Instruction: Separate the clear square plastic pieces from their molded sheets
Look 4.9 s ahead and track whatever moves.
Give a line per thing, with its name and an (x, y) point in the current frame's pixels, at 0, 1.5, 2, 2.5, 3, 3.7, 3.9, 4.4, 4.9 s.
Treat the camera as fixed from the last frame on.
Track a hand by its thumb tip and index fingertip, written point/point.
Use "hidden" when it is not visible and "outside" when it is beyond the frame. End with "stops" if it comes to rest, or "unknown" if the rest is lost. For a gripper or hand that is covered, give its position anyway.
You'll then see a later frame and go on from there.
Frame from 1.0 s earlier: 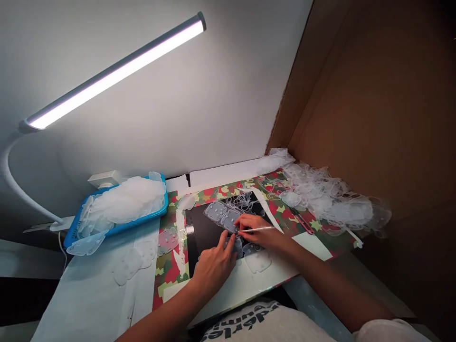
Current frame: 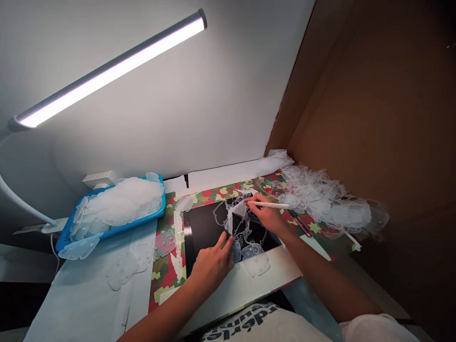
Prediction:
white stick tool: (268, 204) (288, 215) (270, 217) (258, 212) (282, 215) (278, 227) (278, 226) (275, 229) (277, 231)
stringy plastic sheet remnant: (242, 228) (243, 241) (243, 240) (242, 246) (242, 238) (245, 247) stops
clear square plastic piece: hidden (208, 257) (212, 263) (213, 258) (202, 283) (210, 285) (209, 283) (210, 280) (206, 284)
clear square plastic piece: (239, 209) (242, 206) (225, 235) (226, 227) (211, 236) (223, 239) stops
left hand: (227, 253)/(232, 238) (208, 214)/(215, 220) (231, 232)/(230, 220) (223, 223)/(225, 223) (206, 222)/(211, 220) (215, 224)/(223, 224) (214, 223)/(223, 223) (214, 222)/(222, 222) (190, 227)/(222, 229)
right hand: (251, 200)/(249, 205) (261, 208)/(266, 215) (244, 223)/(249, 228) (235, 216)/(243, 222) (254, 220)/(260, 226) (245, 230)/(250, 235) (247, 228)/(253, 235) (244, 233)/(249, 238) (245, 233)/(254, 240)

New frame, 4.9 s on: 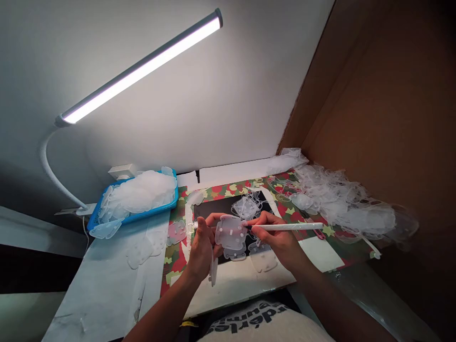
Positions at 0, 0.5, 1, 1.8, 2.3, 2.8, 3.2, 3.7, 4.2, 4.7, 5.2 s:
white stick tool: (285, 227) (289, 229) (291, 233) (292, 225) (280, 228) (272, 253) (287, 210) (286, 216) (283, 226) (278, 216) (275, 214)
stringy plastic sheet remnant: (251, 239) (251, 239) (251, 239) (251, 239) (251, 239) (261, 215) (267, 221) (264, 229) (265, 234) (267, 238) (263, 240)
clear square plastic piece: (214, 270) (213, 274) (210, 276) (173, 256) hidden hidden hidden hidden hidden hidden hidden
clear square plastic piece: (231, 232) (233, 230) (231, 244) (190, 238) hidden hidden hidden hidden hidden hidden hidden
clear square plastic piece: (246, 207) (246, 207) (246, 207) (246, 207) (246, 207) (249, 207) (243, 209) (243, 222) (241, 233) (242, 236) (243, 229)
left hand: (201, 217)/(230, 222) (228, 226)/(228, 225) (228, 235)/(230, 236) (187, 229)/(187, 234) (204, 217)/(207, 215) (246, 203)/(239, 208) (236, 209)/(225, 208) (245, 217)/(241, 219) (246, 219)/(242, 223) (246, 229)/(240, 230) (238, 224)/(229, 225)
right hand: (253, 227)/(262, 235) (254, 225)/(259, 232) (254, 226)/(256, 233) (263, 219)/(263, 224) (256, 226)/(259, 232) (248, 252)/(252, 255) (261, 209)/(265, 215) (254, 215)/(257, 221) (253, 220)/(256, 227) (253, 218)/(253, 224) (257, 213)/(259, 218)

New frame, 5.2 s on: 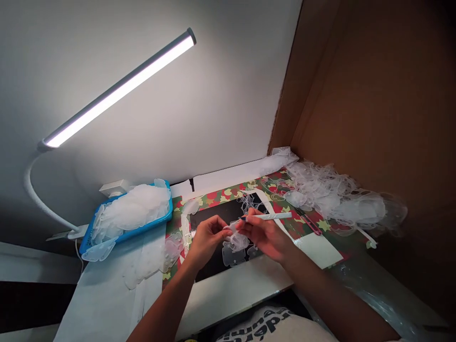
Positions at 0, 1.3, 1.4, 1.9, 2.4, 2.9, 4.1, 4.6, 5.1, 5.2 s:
white stick tool: (268, 217) (383, 181) (376, 183) (289, 217) (268, 225) (285, 244) (295, 184) (323, 163) (345, 146) (337, 143)
stringy plastic sheet remnant: (241, 252) (314, 202) (312, 216) hidden hidden hidden hidden hidden hidden hidden
clear square plastic piece: (236, 237) (190, 244) (194, 243) (216, 240) (222, 242) (223, 244) hidden hidden hidden hidden
tangle of plastic trimmings: (250, 201) (250, 201) (250, 201) (250, 201) (250, 201) (250, 201) (269, 198) (267, 201) hidden hidden
left hand: (233, 230)/(225, 232) (198, 239)/(189, 240) (196, 237)/(188, 239) (211, 237)/(205, 238) (221, 243)/(216, 236) (222, 245)/(221, 249) (225, 245)/(227, 247) unknown
right hand: (250, 218)/(253, 222) (333, 169)/(340, 180) (328, 172)/(337, 183) (260, 224)/(268, 230) (240, 236)/(250, 241) (242, 244)/(253, 253) (274, 195)/(279, 199) (269, 202)/(267, 202) (345, 160)/(346, 163) (330, 158)/(330, 164)

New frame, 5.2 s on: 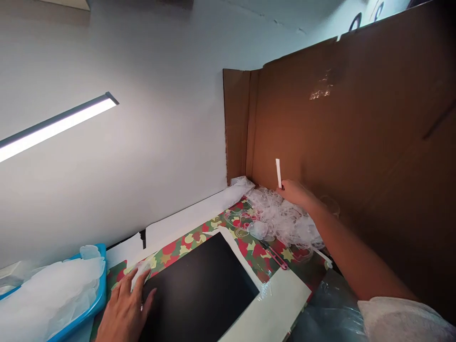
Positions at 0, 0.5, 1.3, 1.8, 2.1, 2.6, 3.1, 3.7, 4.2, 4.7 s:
white stick tool: (279, 174) (230, 208) (234, 265) (232, 318) (232, 328) (252, 318) (238, 291) (231, 281) (231, 260) (217, 296)
clear square plastic piece: (141, 274) (162, 259) (170, 328) (171, 333) (176, 324) outside outside outside hidden hidden
full molded plastic sheet: (237, 190) (239, 189) (215, 229) (214, 231) (214, 231) (214, 231) (214, 231) (214, 231) (214, 233) (205, 246)
left hand: (151, 289)/(150, 273) (154, 252)/(153, 265) (124, 323)/(169, 292) (122, 330)/(170, 295) (131, 331)/(169, 298) (129, 336)/(176, 297) (123, 340)/(174, 296) outside/(160, 297) outside (174, 276)/(190, 279)
right hand: (278, 187)/(279, 192) (226, 202)/(228, 203) (208, 251)/(224, 253) (188, 315)/(216, 304) (192, 301)/(217, 302) (216, 278)/(234, 289) (220, 272)/(222, 264) (221, 267)/(222, 261) (221, 246)/(220, 236) (202, 271)/(200, 264)

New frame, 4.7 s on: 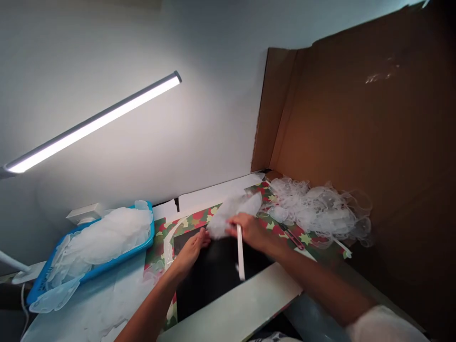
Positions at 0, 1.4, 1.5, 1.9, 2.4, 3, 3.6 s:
white stick tool: (240, 252) (266, 167) (255, 176) (242, 201) (284, 280) (311, 277) (275, 219)
full molded plastic sheet: (232, 213) (203, 231) (220, 250) (220, 244) (219, 250) (225, 286) (228, 284)
left hand: (207, 230)/(217, 237) (163, 211)/(149, 193) (172, 213)/(161, 199) (191, 248)/(194, 234) (181, 289)/(185, 269) (231, 303)/(230, 284) (240, 257)/(243, 239)
right hand: (228, 232)/(226, 227) (247, 160)/(241, 143) (239, 172)/(234, 159) (238, 196)/(238, 193) (265, 260)/(272, 263) (279, 260)/(284, 267) (251, 220)/(247, 227)

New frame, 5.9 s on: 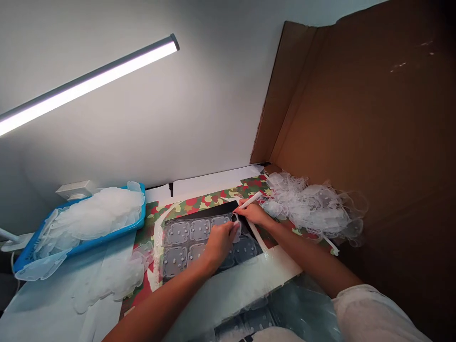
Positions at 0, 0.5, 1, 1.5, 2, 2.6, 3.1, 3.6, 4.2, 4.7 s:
white stick tool: (248, 202) (265, 203) (266, 224) (269, 237) (245, 231) (239, 245) (259, 219) (236, 209) (238, 210) (220, 236)
clear square plastic piece: (234, 229) (220, 248) (216, 251) (209, 257) hidden hidden hidden hidden hidden hidden
left hand: (237, 226)/(237, 234) (229, 238)/(229, 231) (228, 239)/(225, 236) (229, 243)/(227, 244) (206, 264)/(223, 244) (205, 267)/(226, 246) (214, 223)/(222, 229) (221, 229)/(221, 235) (180, 252)/(189, 244) (183, 268)/(204, 244)
right hand: (235, 211)/(244, 213) (241, 206)/(246, 211) (239, 232)/(247, 237) (240, 244)/(246, 250) (229, 239)/(234, 242) (225, 241)/(224, 244) (234, 223)/(238, 229) (220, 222)/(231, 222) (221, 219)/(226, 222) (208, 239)/(213, 243)

